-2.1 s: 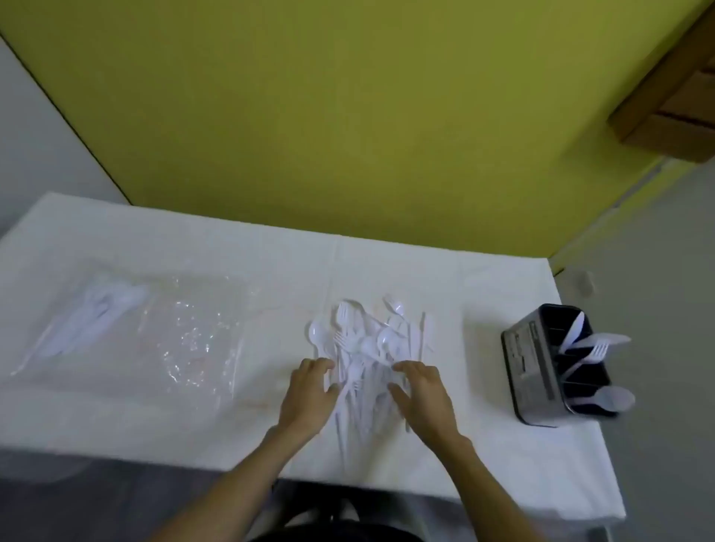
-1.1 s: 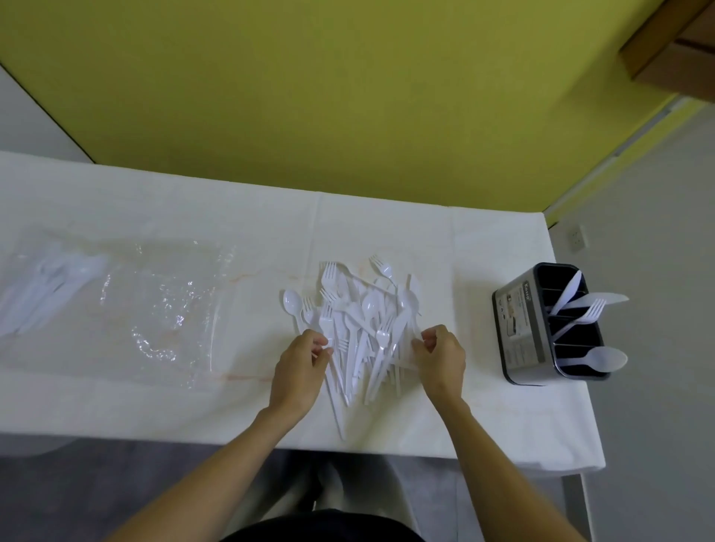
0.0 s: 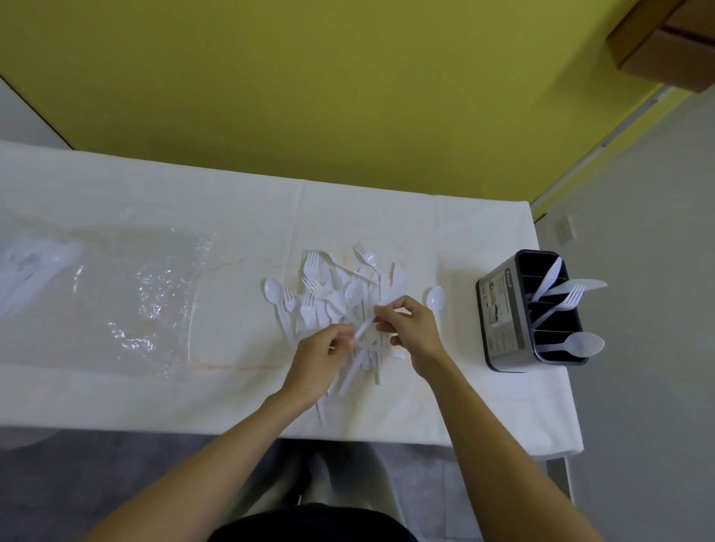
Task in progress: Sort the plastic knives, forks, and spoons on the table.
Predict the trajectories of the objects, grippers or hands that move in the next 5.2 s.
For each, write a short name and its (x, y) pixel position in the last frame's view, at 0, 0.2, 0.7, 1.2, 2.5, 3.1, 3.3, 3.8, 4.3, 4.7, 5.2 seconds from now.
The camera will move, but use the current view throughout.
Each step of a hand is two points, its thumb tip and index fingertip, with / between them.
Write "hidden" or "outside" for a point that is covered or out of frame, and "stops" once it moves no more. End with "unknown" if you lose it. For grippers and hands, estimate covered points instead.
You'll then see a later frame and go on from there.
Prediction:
bunch of white plastic knives: (373, 317) (361, 303) (336, 298) (358, 288) (332, 300) (319, 295) (319, 292) (315, 294) (325, 300) (311, 298) (318, 297)
white plastic fork: (372, 264) (372, 264) (372, 264) (372, 264) (372, 264) (389, 284) (398, 285) (398, 294) stops
white plastic fork: hidden hidden hidden hidden (407, 319) hidden hidden hidden (427, 311) stops
white plastic spoon: hidden hidden hidden hidden hidden hidden hidden hidden hidden (351, 315) (381, 301)
left hand: (351, 338)/(358, 331) (340, 333)/(351, 334) (328, 325)/(334, 319) (348, 315)/(356, 312) (325, 327)/(333, 319) (319, 330)/(325, 321) (321, 315)/(328, 321) (315, 319)/(323, 321) (324, 324)/(332, 324) (308, 324)/(316, 328) (311, 323)/(320, 320)
right hand: (376, 308)/(385, 316) (390, 295)/(389, 310) (389, 320)/(397, 324) (388, 289)/(396, 294) (406, 298)/(411, 300) (412, 329)/(404, 328) (408, 304)/(406, 304) (400, 304)/(397, 305) (403, 339)/(399, 322) (380, 346)/(385, 345) (412, 344)/(412, 339)

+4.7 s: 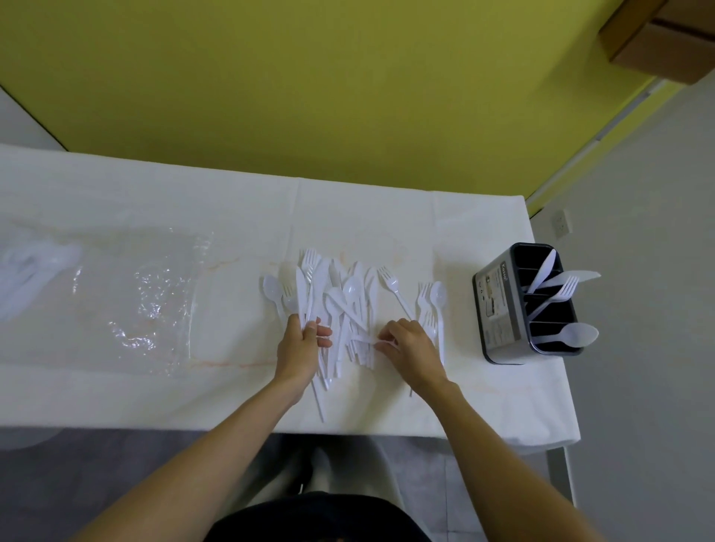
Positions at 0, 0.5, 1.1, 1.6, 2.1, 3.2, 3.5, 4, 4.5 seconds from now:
white plastic spoon: (349, 311) (378, 296) (382, 288) (375, 282) (403, 294) stops
small bunch of white plastic knives: hidden hidden hidden hidden hidden hidden hidden (359, 306) (383, 305)
left hand: (306, 320)/(315, 324) (309, 319)/(319, 316) (307, 323)/(317, 320) (308, 327)/(317, 325) (311, 326)/(321, 326) (306, 327)/(316, 326) (321, 319)/(328, 318) (312, 328)/(310, 317) (311, 327)/(298, 304)
right hand: (378, 341)/(384, 340) (410, 339)/(409, 333) (408, 330)/(418, 324) (384, 305)/(403, 296) (424, 320)/(420, 317) (362, 313)/(374, 323) (362, 299)/(376, 302) (346, 317)/(373, 315) (385, 326)/(390, 319)

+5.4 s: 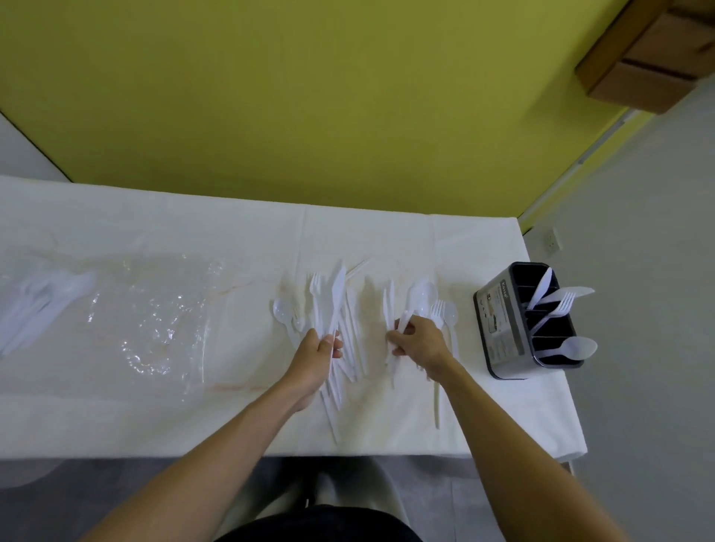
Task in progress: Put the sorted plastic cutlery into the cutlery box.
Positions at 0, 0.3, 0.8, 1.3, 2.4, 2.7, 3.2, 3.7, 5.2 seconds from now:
bunch of white plastic knives: (330, 306) (375, 275) (505, 229) (533, 235) (500, 221) (514, 235) (532, 267) (532, 285) (532, 285)
small bunch of white plastic knives: (402, 313) (486, 281) (631, 258) (579, 271) (553, 289) stops
left hand: (326, 334)/(338, 339) (369, 302)/(381, 313) (504, 254)/(522, 260) (519, 263)/(527, 265) (498, 240)/(509, 252) (527, 249)/(543, 251) (541, 286)/(541, 281) (503, 295)/(522, 273) (309, 336)/(322, 324)
right hand: (391, 335)/(393, 336) (458, 296)/(458, 301) (593, 273)/(592, 281) (562, 281)/(587, 294) (611, 256)/(609, 269) (567, 271)/(579, 286) (569, 275)/(585, 287) (607, 263)/(599, 268) (361, 332)/(376, 341)

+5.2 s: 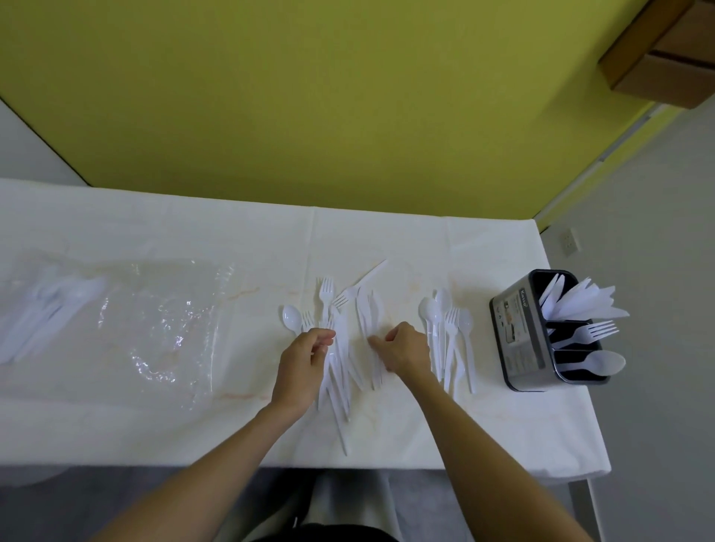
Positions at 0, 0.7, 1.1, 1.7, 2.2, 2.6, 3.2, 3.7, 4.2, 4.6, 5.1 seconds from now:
bunch of white plastic knives: (370, 324) (388, 315) (368, 303) (308, 295) (292, 304) (290, 316) (304, 324) (282, 318) stops
white plastic fork: (359, 283) (359, 283) (359, 283) (383, 304) (405, 335) stops
white plastic fork: hidden hidden hidden (327, 352) (327, 352) (327, 352) (344, 337) (356, 326) (375, 314) stops
white plastic fork: (326, 300) (326, 300) (326, 300) (326, 300) (326, 300) (326, 300) (326, 300) (326, 300) (326, 300) (334, 302) (343, 306)
left hand: (318, 346)/(331, 334) (343, 338)/(350, 329) (341, 331)/(353, 333) (295, 333)/(310, 326) (295, 337)/(303, 332) (290, 347)/(299, 347) (299, 358)/(308, 362) (286, 354)/(293, 351) (281, 353)/(286, 348) (288, 353)/(296, 346) (284, 349)/(286, 342)
right hand: (371, 342)/(386, 350) (375, 328)/(375, 334) (351, 316)/(348, 317) (391, 313)/(392, 303) (351, 336)/(364, 338) (363, 342)/(366, 344) (323, 315)/(333, 328) (351, 331)/(361, 344) (320, 354)/(344, 359) (334, 323)/(341, 320) (319, 328)/(342, 328)

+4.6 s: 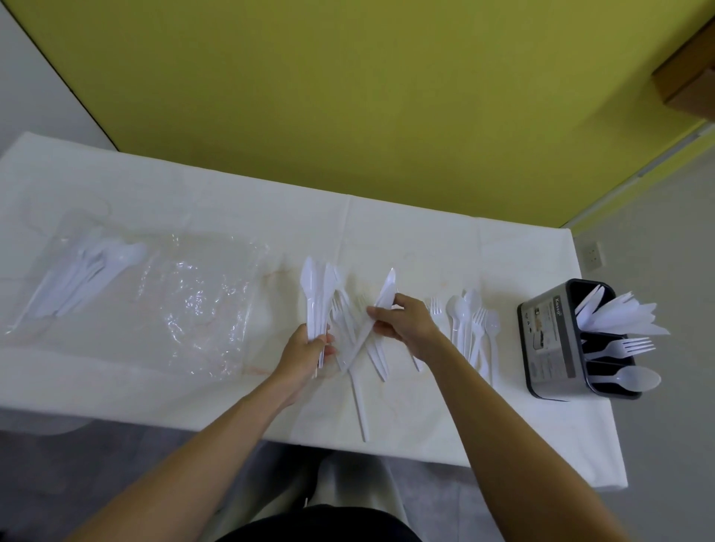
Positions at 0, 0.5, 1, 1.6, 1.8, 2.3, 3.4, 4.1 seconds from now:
bunch of white plastic knives: (317, 300) (312, 297) (288, 300) (263, 299) (262, 300) (321, 284) (586, 310) (569, 279)
white plastic fork: (364, 291) (373, 296) (381, 301) (397, 295) stops
pair of white plastic forks: hidden (366, 342) (366, 342) (382, 314) stops
left hand: (319, 336)/(326, 330) (315, 332)/(316, 325) (297, 337)/(300, 333) (272, 340)/(280, 337) (271, 342)/(279, 338) (318, 322)/(327, 320) (546, 332)/(562, 332) (557, 314)/(562, 316)
right hand: (367, 311)/(373, 309) (351, 315)/(372, 317) (389, 340)/(397, 341) (387, 332)/(391, 334) (348, 348)/(370, 352) (401, 323)/(411, 312) (612, 312)/(604, 322) (684, 305)/(675, 312)

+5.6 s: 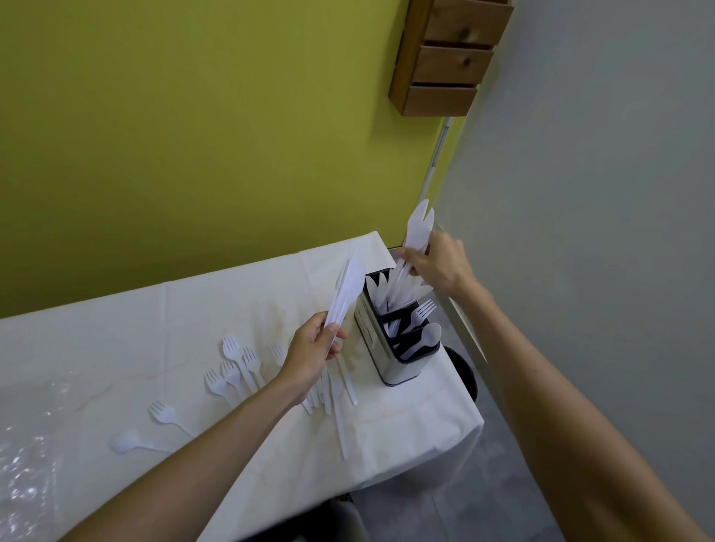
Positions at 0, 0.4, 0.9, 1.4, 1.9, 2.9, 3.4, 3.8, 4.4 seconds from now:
bunch of white plastic knives: (346, 293) (341, 290) (342, 292) (349, 291) (386, 278) (397, 270) (388, 275) (398, 273) (389, 282)
left hand: (332, 322)/(344, 314) (326, 320)/(339, 313) (328, 322)/(340, 314) (333, 318)/(348, 314) (367, 307)/(378, 303) (325, 324)/(339, 327) (318, 328)/(333, 332) stops
right hand: (402, 249)/(413, 261) (394, 256)/(406, 263) (386, 280)/(404, 287) (362, 266)/(384, 268) (387, 266)/(388, 257) (397, 266)/(413, 264) (389, 279)/(399, 272) (393, 276)/(406, 278) (390, 281)/(397, 278)

